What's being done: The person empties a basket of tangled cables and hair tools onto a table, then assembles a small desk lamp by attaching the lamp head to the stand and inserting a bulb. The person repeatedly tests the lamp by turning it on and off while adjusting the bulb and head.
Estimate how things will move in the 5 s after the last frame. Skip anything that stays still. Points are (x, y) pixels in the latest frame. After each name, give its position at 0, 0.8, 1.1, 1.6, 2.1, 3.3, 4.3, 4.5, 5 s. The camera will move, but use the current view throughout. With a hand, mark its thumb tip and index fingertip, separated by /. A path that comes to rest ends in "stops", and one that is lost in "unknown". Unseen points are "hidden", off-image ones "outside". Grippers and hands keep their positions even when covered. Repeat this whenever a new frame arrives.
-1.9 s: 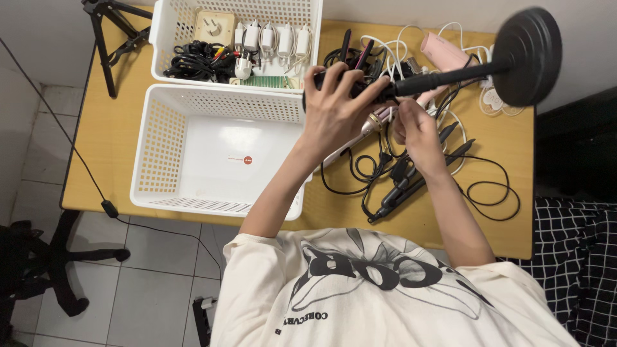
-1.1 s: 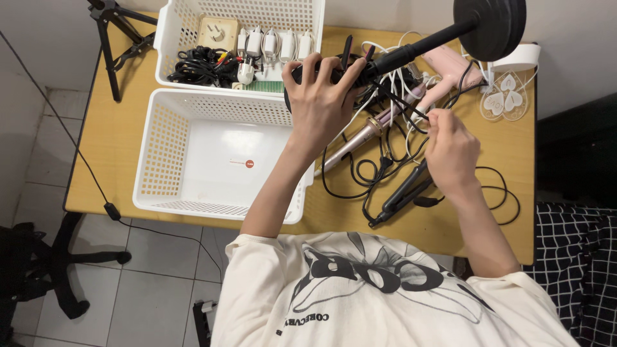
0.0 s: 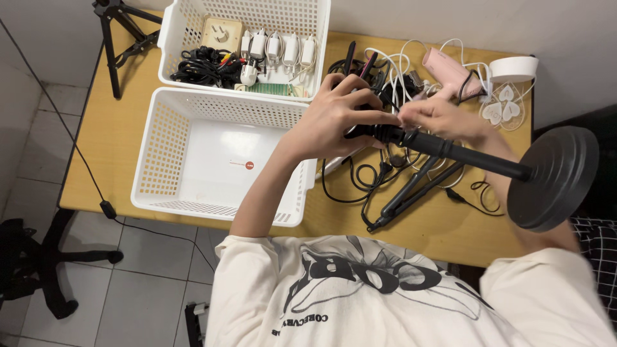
black desk lamp with round base: (453, 151) (446, 142) (431, 131) (414, 96) (373, 33) (286, 26) (351, 34) (340, 34) (382, 90)
black lamp cord with inline switch: (410, 125) (409, 121) (408, 137) (386, 129) (421, 150) (443, 166) (439, 175) (463, 183) (529, 68)
left hand: (378, 148)/(394, 121) (383, 145)/(392, 107) (380, 140)/(387, 114) (366, 112)/(376, 89) (328, 76)/(329, 44) (286, 43)/(276, 18) (329, 63)/(330, 29) (328, 57)/(326, 28) (343, 95)/(356, 82)
right hand: (407, 115)/(403, 128) (396, 113)/(389, 116) (384, 121)/(376, 123) (374, 127)/(372, 124) (421, 150)/(424, 148) (445, 174)/(441, 171) (441, 179)/(436, 184) (480, 176)/(480, 189) (451, 144)/(450, 151)

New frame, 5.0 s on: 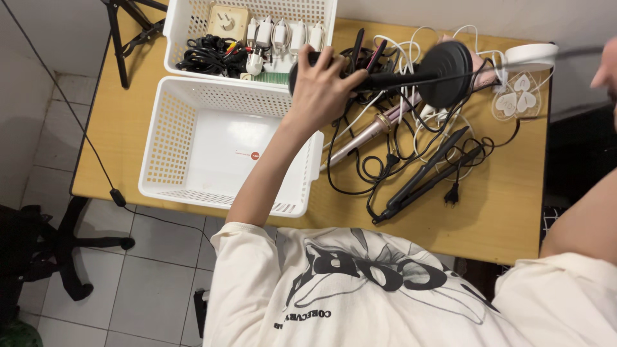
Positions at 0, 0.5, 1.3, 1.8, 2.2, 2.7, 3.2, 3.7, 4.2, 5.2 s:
black desk lamp with round base: (390, 80) (443, 149) (455, 147) (452, 130) (402, 36) (338, 24) (330, 28) (366, 28) (379, 28) (404, 113)
black lamp cord with inline switch: (550, 58) (465, 35) (420, 126) (414, 139) (408, 155) (413, 160) (440, 151) (428, 168) (443, 159) (523, 22)
left hand: (350, 85)/(364, 71) (383, 144)/(404, 124) (385, 145)/(405, 120) (388, 135)/(411, 111) (355, 79)/(358, 45) (332, 54)/(324, 22) (319, 54)/(313, 25) (332, 62)/(335, 30) (335, 63)/(345, 30) (365, 112)/(387, 99)
right hand: (462, 138)/(460, 145) (507, 10)/(499, 18) (426, 125)/(422, 126) (410, 116)/(403, 122) (408, 155)/(405, 161) (417, 167)/(410, 172) (437, 157)/(439, 147) (438, 187)/(431, 188) (441, 164)/(449, 162) (535, 19)/(528, 25)

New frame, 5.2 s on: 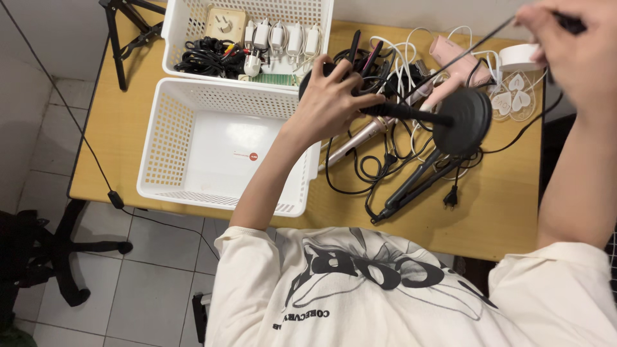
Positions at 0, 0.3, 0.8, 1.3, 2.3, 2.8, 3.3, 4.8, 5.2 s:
black desk lamp with round base: (400, 112) (438, 146) (452, 139) (424, 73) (382, 32) (398, 43) (403, 56) (451, 129) (469, 105)
black lamp cord with inline switch: (516, 19) (436, 71) (414, 119) (396, 125) (418, 143) (433, 149) (447, 157) (499, 41) (435, 111)
left hand: (361, 111)/(384, 97) (374, 143)/(396, 119) (383, 141)/(402, 116) (373, 101)/(386, 69) (344, 80)/(345, 45) (355, 83)/(362, 49) (361, 84)/(373, 56) (395, 128)/(420, 107) (400, 125)/(420, 92)
right hand: (527, 16)/(521, 22) (449, 62)/(443, 61) (423, 122)/(412, 113) (396, 131)/(380, 134) (414, 148)/(412, 130) (433, 153)/(433, 146) (454, 145)/(443, 149) (499, 47)/(507, 34) (430, 121)/(423, 99)

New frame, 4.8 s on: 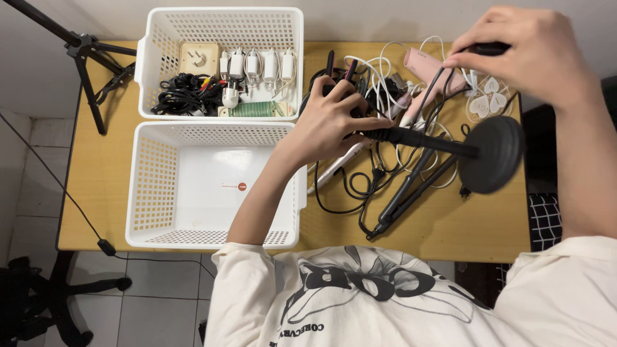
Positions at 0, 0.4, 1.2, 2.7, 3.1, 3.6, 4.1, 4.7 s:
black desk lamp with round base: (422, 141) (434, 118) (432, 124) (402, 85) (395, 88) (394, 90) (394, 131) (433, 147)
black lamp cord with inline switch: (455, 56) (408, 123) (404, 141) (399, 154) (406, 159) (414, 155) (436, 117) (410, 124)
left hand: (370, 144)/(391, 123) (373, 141)/(387, 110) (376, 139)/(392, 110) (351, 112)/(367, 80) (339, 113)/(365, 80) (337, 113)/(365, 83) (368, 143)/(385, 117) (372, 153)/(397, 132)
right hand: (456, 61)/(462, 49) (404, 133)/(396, 113) (398, 134)/(399, 124) (391, 155)/(394, 148) (410, 148)/(399, 148) (423, 148)/(413, 142) (431, 125)/(448, 105) (410, 122)/(402, 122)

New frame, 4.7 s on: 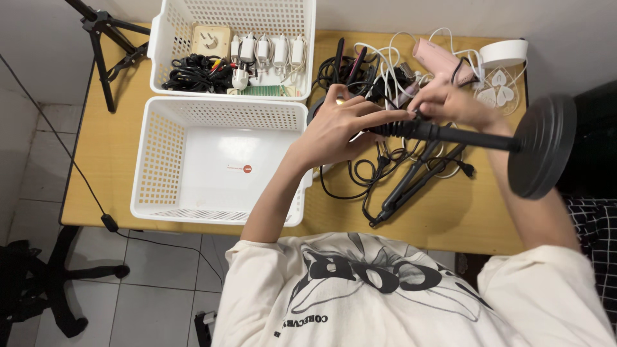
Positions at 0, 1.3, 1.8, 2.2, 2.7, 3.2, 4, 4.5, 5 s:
black desk lamp with round base: (442, 133) (393, 74) (394, 123) (403, 123) (405, 114) (357, 69) (325, 48) (363, 80) (428, 116)
black lamp cord with inline switch: (416, 114) (401, 139) (422, 119) (424, 120) (457, 115) (469, 131) (474, 146) (420, 150) (444, 90)
left hand: (379, 139)/(406, 116) (348, 98)/(366, 68) (364, 122)/(399, 109) (372, 125)/(416, 136) (368, 121)/(407, 124) (303, 90)/(351, 82) (275, 77)/(310, 56) (314, 103)/(357, 85) (370, 131)/(402, 112)
right hand: (416, 111)/(408, 112) (401, 148)/(404, 141) (419, 115)/(429, 104) (410, 112)/(424, 97) (454, 134)/(477, 124) (479, 151)/(480, 149) (498, 135)/(502, 141) (440, 141)/(416, 151) (471, 89)/(470, 91)

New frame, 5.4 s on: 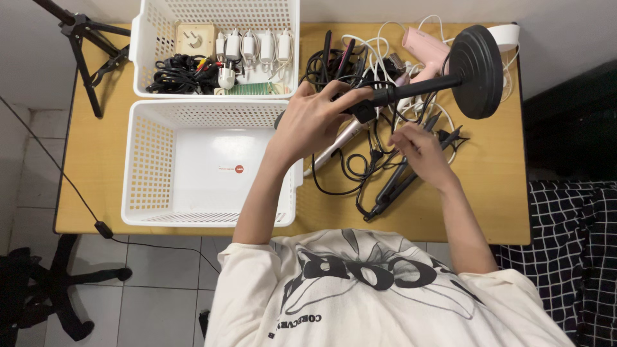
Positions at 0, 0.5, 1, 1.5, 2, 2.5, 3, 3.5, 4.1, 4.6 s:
black desk lamp with round base: (397, 93) (401, 98) (391, 95) (391, 95) (407, 106) (403, 108) (403, 113) (386, 93) (340, 49) (365, 102)
black lamp cord with inline switch: (396, 127) (384, 127) (402, 137) (428, 135) (399, 141) (401, 139) (437, 117) (459, 119) (476, 111) (503, 69)
left hand: (346, 117)/(370, 90) (355, 127)/(373, 95) (351, 121)/(372, 80) (352, 121)/(370, 93) (358, 129)/(397, 123) (357, 132)/(376, 122) (357, 135)/(367, 129) (342, 113)/(354, 114) (292, 86)/(314, 81) (328, 115)/(345, 118)
right hand: (395, 137)/(392, 141) (388, 131)/(383, 135) (402, 141)/(410, 137) (427, 140)/(432, 133) (400, 151)/(402, 142) (398, 143)/(400, 137) (440, 122)/(453, 114) (460, 133)/(482, 124) (497, 132)/(501, 141) (595, 63)/(584, 86)

